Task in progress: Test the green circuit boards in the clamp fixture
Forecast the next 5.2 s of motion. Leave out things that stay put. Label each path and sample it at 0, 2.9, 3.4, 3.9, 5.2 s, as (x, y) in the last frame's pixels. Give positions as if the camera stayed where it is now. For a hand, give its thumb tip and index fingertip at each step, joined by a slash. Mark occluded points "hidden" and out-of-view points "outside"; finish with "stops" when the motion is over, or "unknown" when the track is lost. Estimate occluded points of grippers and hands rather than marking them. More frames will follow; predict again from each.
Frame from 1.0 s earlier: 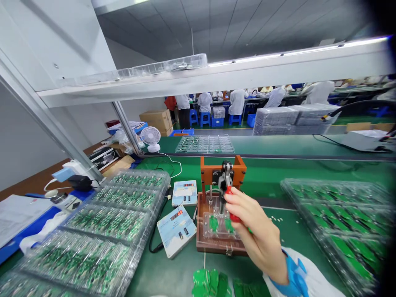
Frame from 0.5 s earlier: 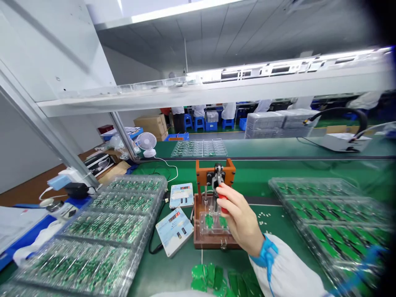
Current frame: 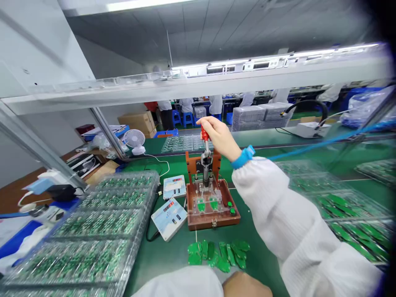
green oval circuit board: (243, 246) (243, 246) (243, 246) (243, 246) (215, 206)
right hand: (202, 123)/(196, 127) (315, 170)/(320, 171) (310, 221)/(303, 230) (246, 244)/(238, 241) (213, 201)/(209, 196)

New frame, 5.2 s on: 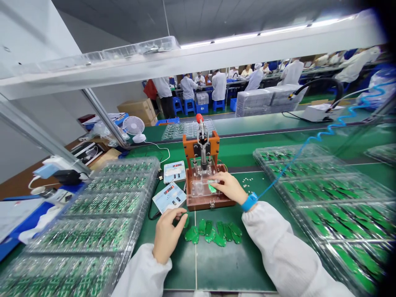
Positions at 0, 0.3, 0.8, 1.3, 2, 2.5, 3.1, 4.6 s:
red-handled clamp lever: (199, 118) (199, 118) (199, 118) (199, 118) (201, 134) (206, 158) stops
green oval circuit board: (185, 220) (194, 193) (200, 189) stops
left hand: (185, 215)/(186, 214) (193, 188)/(192, 187) (198, 186)/(199, 183) (198, 200)/(203, 201) (223, 228)/(227, 223) (223, 226)/(227, 223) (211, 212)/(206, 219) (172, 207)/(174, 177)
right hand: (211, 184)/(208, 180) (212, 184)/(209, 176) (212, 183)/(210, 179) (230, 149)/(227, 146) (207, 133)/(193, 112) (212, 170)/(200, 159) (210, 175)/(201, 164) (209, 175)/(203, 163)

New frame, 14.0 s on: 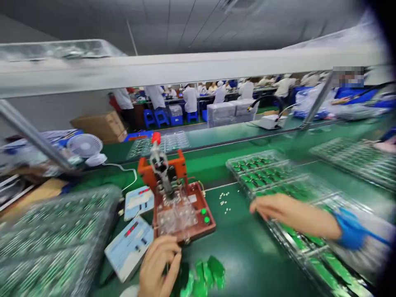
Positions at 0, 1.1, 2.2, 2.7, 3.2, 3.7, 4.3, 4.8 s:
red-handled clamp lever: (157, 138) (157, 138) (157, 138) (157, 140) (142, 195) (161, 198) stops
green oval circuit board: hidden outside (168, 227) stops
green oval circuit board: (217, 266) (215, 278) (183, 224) (180, 225) stops
left hand: (173, 256)/(175, 269) outside (169, 230)/(170, 227) (155, 235)/(152, 249) (147, 232)/(151, 249) (149, 230)/(151, 248) (142, 247)/(145, 209) (143, 250)/(147, 207)
right hand: (257, 207)/(252, 216) (216, 281)/(208, 266) (186, 226)/(183, 223) (159, 128)/(160, 136) (150, 195)/(123, 177) (170, 217)/(152, 212) (170, 219)/(151, 215) (171, 218)/(153, 216)

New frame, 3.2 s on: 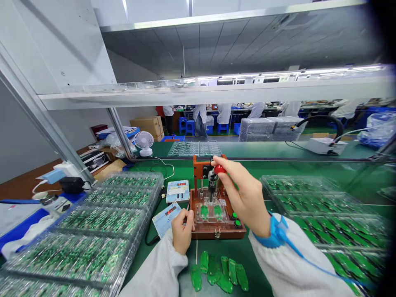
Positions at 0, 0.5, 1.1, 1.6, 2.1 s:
red-handled clamp lever: (220, 172) (216, 183) stops
left hand: (191, 211)/(190, 225) (192, 210)/(190, 225) (179, 224)/(182, 197) (179, 227)/(183, 196) (173, 230)/(178, 197)
right hand: (222, 174)/(212, 158) (219, 200)/(215, 188) (220, 201)/(214, 189) stops

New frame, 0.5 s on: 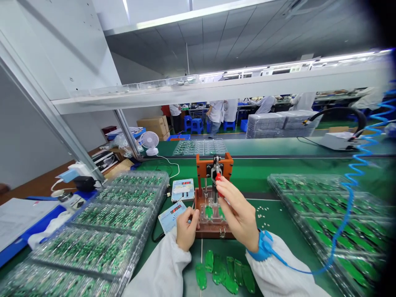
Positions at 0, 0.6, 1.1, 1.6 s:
left hand: (196, 210)/(195, 224) (184, 223)/(187, 196) (184, 226)/(188, 195) (178, 228)/(183, 196)

